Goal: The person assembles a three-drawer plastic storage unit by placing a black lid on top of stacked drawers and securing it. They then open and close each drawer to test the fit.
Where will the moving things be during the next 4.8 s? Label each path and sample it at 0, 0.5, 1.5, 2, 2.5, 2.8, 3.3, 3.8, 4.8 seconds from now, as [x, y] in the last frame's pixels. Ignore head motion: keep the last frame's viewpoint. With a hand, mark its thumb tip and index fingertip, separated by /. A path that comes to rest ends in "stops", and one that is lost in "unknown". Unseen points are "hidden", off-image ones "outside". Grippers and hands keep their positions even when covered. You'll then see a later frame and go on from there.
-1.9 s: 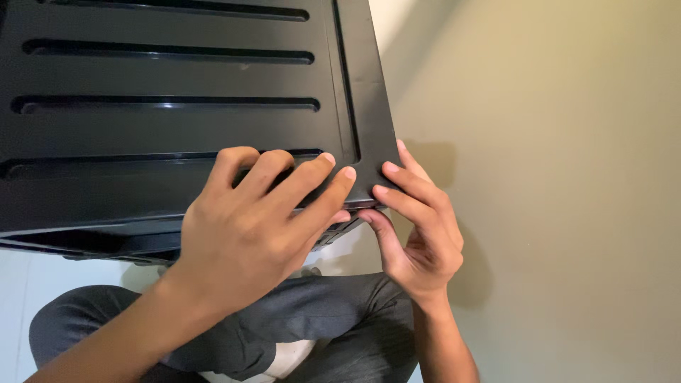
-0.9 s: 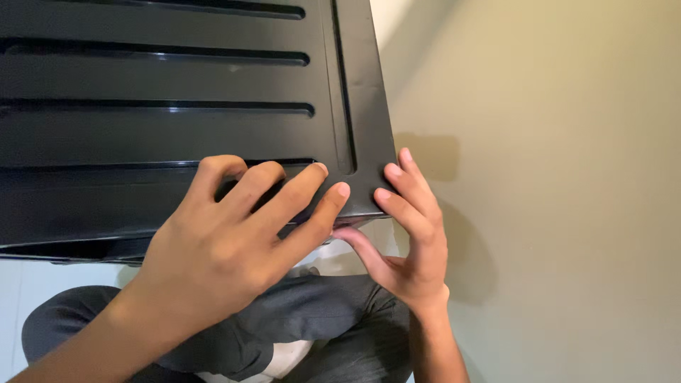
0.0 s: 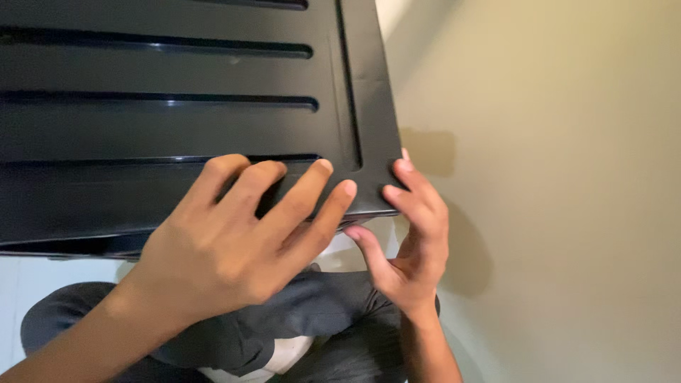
plastic three-drawer unit with black lid: [189, 101] [196, 100] [203, 105] [204, 106] [207, 106] [198, 103] [185, 106] [187, 105] [180, 115]
left hand: [318, 219]/[337, 184] [327, 206]/[347, 174] [325, 209]/[346, 174] [312, 195]/[341, 164] [316, 206]/[349, 169] [330, 202]/[349, 175] [328, 212]/[336, 191] [324, 215]/[338, 188] [82, 243]/outside
right hand: [342, 224]/[394, 190] [352, 216]/[427, 182] [361, 209]/[383, 187] [360, 213]/[382, 196] [361, 216]/[404, 198] [351, 217]/[418, 175] [349, 232]/[402, 189] [346, 222]/[400, 186] [371, 197]/[434, 154]

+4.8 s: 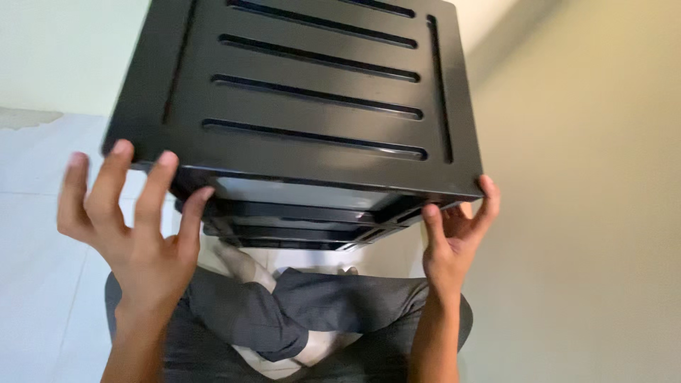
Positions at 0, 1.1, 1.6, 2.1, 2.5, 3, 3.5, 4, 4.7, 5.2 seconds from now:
plastic three-drawer unit with black lid: [303, 119] [302, 110] [304, 111] [314, 117] [318, 124] [319, 118] [320, 114] [315, 113] [351, 127] [343, 123]
left hand: [203, 203]/[172, 160] [189, 170]/[135, 120] [192, 163]/[122, 107] [208, 155]/[142, 102] [259, 199]/[203, 155] [298, 211]/[241, 164] [329, 267]/[293, 204] [340, 286]/[304, 230] [269, 246]/[262, 222] [251, 203]/[253, 191]
right hand: [426, 207]/[484, 179] [426, 204]/[486, 179] [412, 221]/[482, 194] [400, 243]/[441, 227] [380, 263]/[409, 250] [360, 265]/[385, 268] [412, 236]/[414, 225] [461, 172]/[448, 158] [443, 223]/[440, 209] [428, 222]/[431, 204]

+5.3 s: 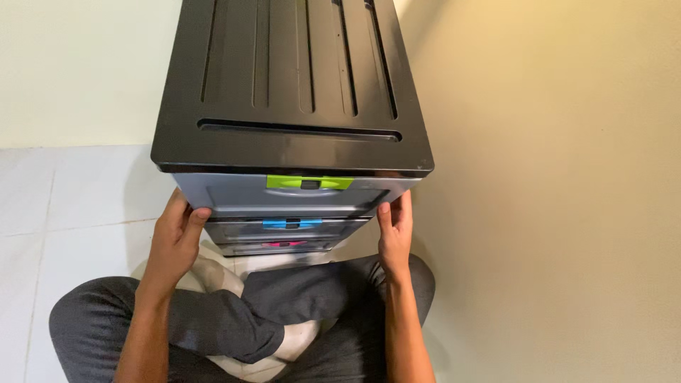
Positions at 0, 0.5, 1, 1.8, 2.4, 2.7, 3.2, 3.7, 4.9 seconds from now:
plastic three-drawer unit with black lid: [291, 119] [297, 131] [303, 137] [302, 133] [304, 116] [304, 112] [300, 110] [292, 112] [277, 107]
left hand: [205, 210]/[209, 196] [191, 200]/[196, 181] [187, 183]/[194, 167] [272, 237]/[224, 194] [209, 195]/[188, 147] [212, 221]/[190, 163] [244, 232]/[188, 178] [211, 222]/[191, 192] [356, 188]/[360, 157]
right hand: [382, 201]/[384, 183] [374, 232]/[383, 212] [361, 252]/[380, 231] [294, 272]/[336, 237] [243, 247]/[272, 216] [266, 232]/[277, 210] [289, 219]/[298, 203] [271, 226]/[279, 206] [359, 219]/[376, 208]

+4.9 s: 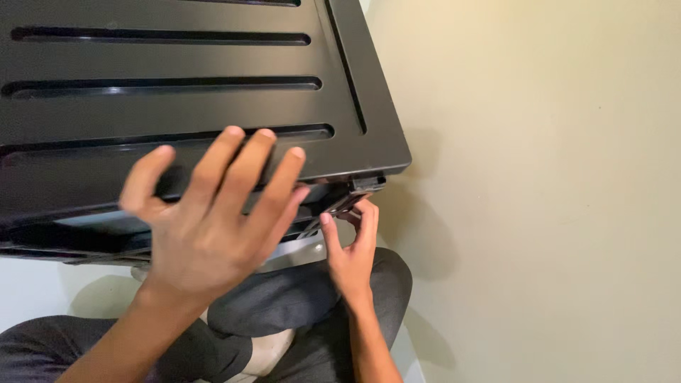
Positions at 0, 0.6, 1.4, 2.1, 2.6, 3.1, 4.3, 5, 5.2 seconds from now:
plastic three-drawer unit with black lid: [191, 96] [205, 103] [222, 112] [224, 116] [225, 115] [227, 116] [220, 116] stops
left hand: [296, 192]/[293, 153] [337, 176]/[363, 146] [339, 188]/[359, 157] [340, 191]/[357, 160] [339, 191]/[362, 158] [339, 193]/[364, 160] [334, 195]/[360, 158] [338, 197]/[353, 162] [334, 193]/[347, 164]
right hand: [324, 215]/[344, 201] [355, 209]/[379, 185] [359, 196]/[387, 187] [359, 199]/[382, 193] [358, 199]/[382, 196] [362, 196]/[383, 194] [358, 197]/[380, 195] [337, 209]/[386, 160] [335, 210]/[381, 164]

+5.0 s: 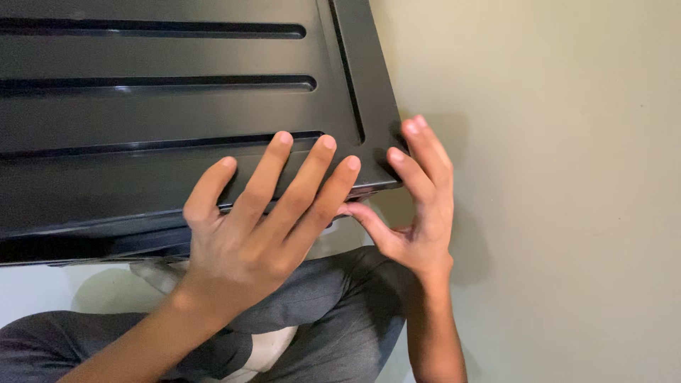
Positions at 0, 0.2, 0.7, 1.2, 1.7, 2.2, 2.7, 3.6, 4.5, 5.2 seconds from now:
plastic three-drawer unit with black lid: [189, 101] [192, 103] [198, 100] [199, 100] [193, 97] [129, 87] [115, 98] [160, 100] [143, 96] [134, 92]
left hand: [335, 200]/[352, 158] [331, 194]/[347, 160] [323, 189]/[343, 166] [330, 208]/[341, 179] [328, 205]/[345, 175] [264, 221]/[292, 182] [146, 236]/[125, 194] [119, 256]/outside [125, 288]/[72, 265] [121, 270]/[86, 257]
right hand: [339, 207]/[396, 154] [338, 208]/[390, 158] [339, 215]/[389, 168] [338, 222]/[388, 181] [343, 213]/[394, 179] [345, 200]/[403, 156] [301, 202]/[330, 162] [192, 202]/[208, 172] [148, 219]/[109, 214] [130, 228]/[107, 210]

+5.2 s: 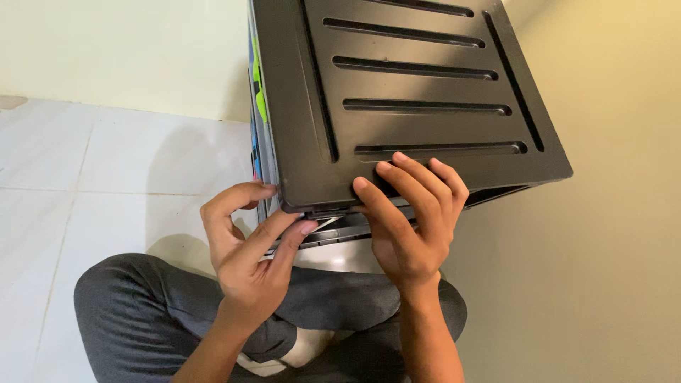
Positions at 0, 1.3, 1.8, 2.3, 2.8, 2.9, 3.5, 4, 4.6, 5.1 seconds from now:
plastic three-drawer unit with black lid: [394, 112] [392, 111] [391, 109] [394, 107] [396, 109] [397, 108] [384, 117] [382, 118] [371, 120] [376, 122]
left hand: [313, 227]/[299, 211] [306, 231]/[271, 190] [315, 230]/[302, 194] [319, 244]/[299, 215] [315, 237]/[301, 202] [311, 233]/[299, 198] [323, 223]/[311, 187] [284, 211]/[261, 167] [265, 208]/[241, 164] [270, 205]/[245, 166]
right hand: [349, 198]/[358, 182] [342, 210]/[353, 187] [316, 220]/[348, 186] [319, 239]/[344, 210] [323, 228]/[352, 199] [336, 228]/[363, 198] [473, 184]/[548, 156] [464, 201]/[533, 183] [459, 212]/[519, 203] [458, 214]/[525, 203]

